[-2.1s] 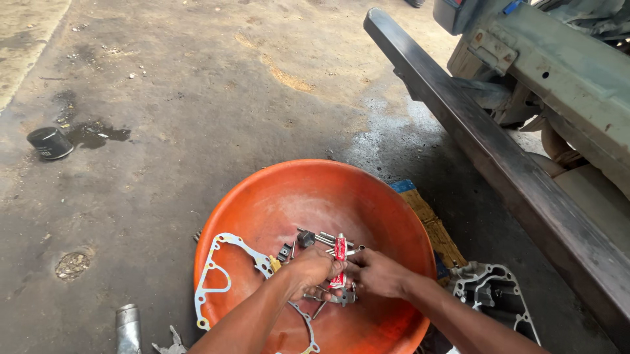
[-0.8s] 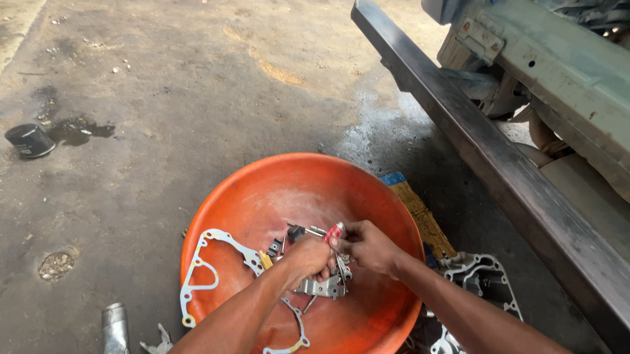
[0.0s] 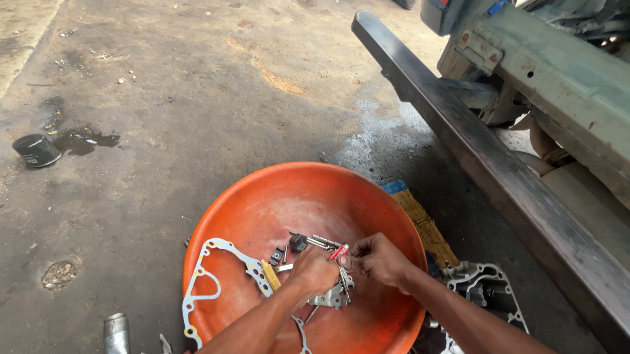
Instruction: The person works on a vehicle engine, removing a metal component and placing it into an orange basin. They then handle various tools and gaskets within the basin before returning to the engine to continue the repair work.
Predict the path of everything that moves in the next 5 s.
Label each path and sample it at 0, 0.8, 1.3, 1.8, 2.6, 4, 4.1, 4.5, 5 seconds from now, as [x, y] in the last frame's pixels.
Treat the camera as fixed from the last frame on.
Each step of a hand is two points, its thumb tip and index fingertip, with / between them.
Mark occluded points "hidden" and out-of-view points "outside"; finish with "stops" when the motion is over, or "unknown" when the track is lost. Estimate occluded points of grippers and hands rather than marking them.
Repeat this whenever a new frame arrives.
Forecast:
red and white sealant tube: [338, 255] [339, 251] [331, 244] [319, 234] [301, 273] [313, 299] [311, 300] [306, 285] [304, 233]
bent metal bracket: [330, 298] [330, 298] [330, 298] [322, 295] [365, 229] [326, 237] [328, 237] [349, 234] [329, 250]
left hand: [330, 264]/[334, 266] [330, 260]/[330, 268] [332, 250]/[337, 257] [311, 243]/[316, 254] [314, 244]/[322, 257] [331, 266]/[339, 268] [329, 266]/[335, 272] [314, 255]/[318, 267] [335, 245]/[331, 247]
right hand: [338, 260]/[350, 268] [341, 257]/[348, 266] [339, 243]/[344, 257] [337, 280]/[341, 271] [355, 239]/[352, 233] [345, 253]/[330, 243] [347, 254]/[332, 244] [350, 243]/[343, 236] [348, 251]/[340, 238]

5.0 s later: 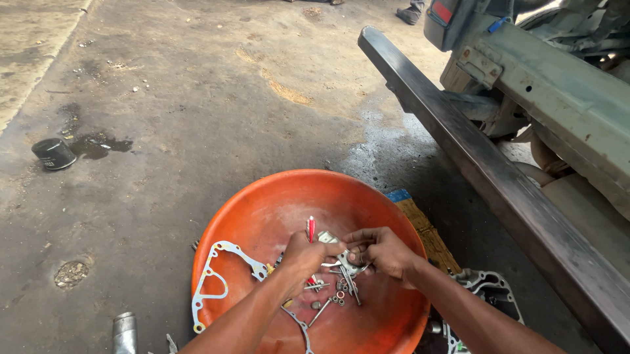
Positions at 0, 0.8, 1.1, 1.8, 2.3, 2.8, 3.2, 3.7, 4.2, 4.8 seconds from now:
red and white sealant tube: [311, 236] [294, 231] [290, 228] [322, 263] [329, 249] [334, 248] [337, 249] stops
bent metal bracket: [336, 249] [329, 233] [330, 231] hidden hidden hidden hidden hidden hidden hidden
left hand: [341, 247]/[337, 249] [328, 234]/[324, 237] [325, 230]/[321, 231] [329, 253]/[335, 267] [326, 252]/[330, 266] [326, 265]/[324, 262] [330, 259]/[329, 260] [334, 262]/[326, 263] [340, 260]/[328, 269] [340, 257]/[343, 272]
right hand: [353, 254]/[346, 242] [347, 245]/[342, 257] [340, 261]/[336, 271] [359, 242]/[353, 250] [345, 249]/[341, 256] [348, 250]/[340, 256] [350, 260]/[339, 256] [358, 264]/[344, 258] [356, 265]/[345, 265] [363, 270]/[344, 265]

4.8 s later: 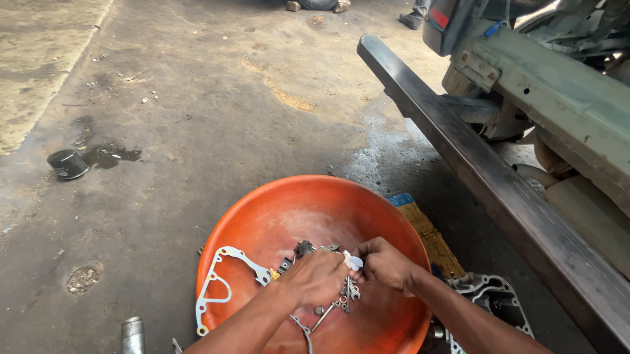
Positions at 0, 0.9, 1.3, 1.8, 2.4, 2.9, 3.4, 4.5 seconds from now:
red and white sealant tube: [345, 258] [343, 259] [344, 263] [322, 301] [334, 291] [328, 294] [343, 257] [343, 256]
left hand: [345, 262]/[350, 278] [335, 272]/[333, 272] [335, 272]/[330, 275] [346, 273]/[333, 275] [346, 267]/[330, 278] [340, 273]/[325, 277] [339, 263]/[329, 267] [340, 251]/[340, 251]
right hand: [370, 275]/[351, 270] [358, 267]/[350, 268] [358, 270]/[352, 273] [364, 276]/[347, 270] [363, 279]/[347, 270] [373, 262]/[361, 256] [368, 270]/[361, 262] [363, 272]/[352, 260]

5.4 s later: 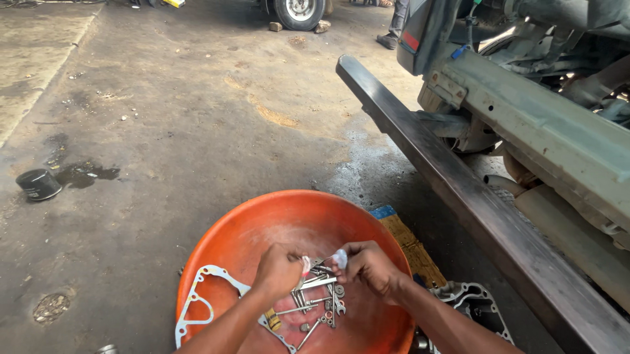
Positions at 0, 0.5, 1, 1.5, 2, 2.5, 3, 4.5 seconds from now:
red and white sealant tube: [304, 266] [286, 282] [304, 246] [305, 258] stops
pale blue engine gasket: [237, 285] [237, 285] [237, 285] [237, 285] [245, 308] [246, 281] [296, 264] [260, 264]
left hand: [300, 262]/[306, 257] [294, 264]/[298, 244] [298, 230]/[289, 218] [266, 273]/[253, 262] [234, 299]/[249, 272] [217, 274]/[234, 260] [261, 232]/[267, 236] [275, 234]/[274, 244]
right hand: [344, 269]/[337, 261] [345, 249]/[347, 259] [350, 259]/[348, 266] [338, 253]/[338, 260] [331, 265]/[333, 274] [329, 238]/[329, 246] [346, 212]/[344, 221] [337, 247]/[338, 252]

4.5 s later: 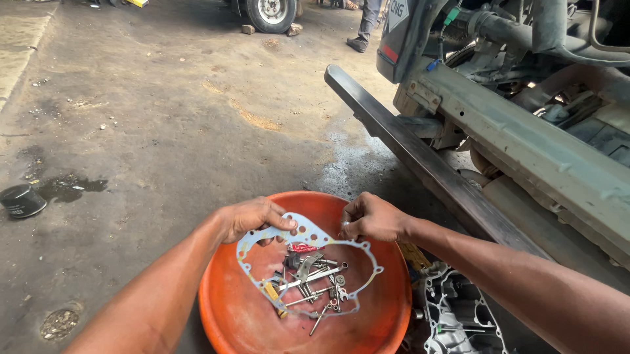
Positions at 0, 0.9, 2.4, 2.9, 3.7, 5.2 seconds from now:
pale blue engine gasket: [305, 246] [375, 255] [331, 254] [320, 245] [312, 242] [309, 236]
left hand: [296, 225]/[294, 233] [318, 233]/[318, 210] [327, 230]/[326, 226] [328, 230]/[327, 229] [319, 219]/[317, 214] [313, 218]/[312, 216]
right hand: [347, 233]/[348, 238] [353, 225]/[356, 221] [355, 226]/[360, 227] [359, 227]/[362, 228] [357, 218]/[361, 223] [363, 218]/[368, 224]

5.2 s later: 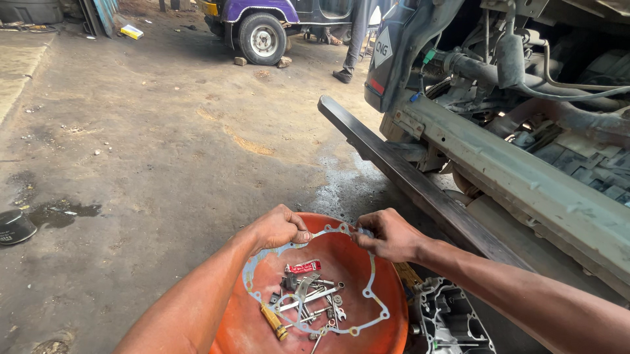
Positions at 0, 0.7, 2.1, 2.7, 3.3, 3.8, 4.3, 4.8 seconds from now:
pale blue engine gasket: [315, 256] [313, 248] [361, 254] [365, 259] [363, 251] [360, 253] [351, 253] [349, 250]
left hand: [309, 239]/[308, 238] [302, 232]/[301, 232] [324, 218]/[318, 220] [325, 223]/[318, 221] [323, 223]/[316, 221] [320, 221]/[311, 221] stops
right hand: [357, 239]/[362, 244] [363, 235]/[363, 236] [355, 220]/[361, 224] [358, 233]/[363, 232] [360, 231]/[363, 232] [364, 237]/[363, 236] [367, 242]/[371, 242] [369, 246]/[372, 245]

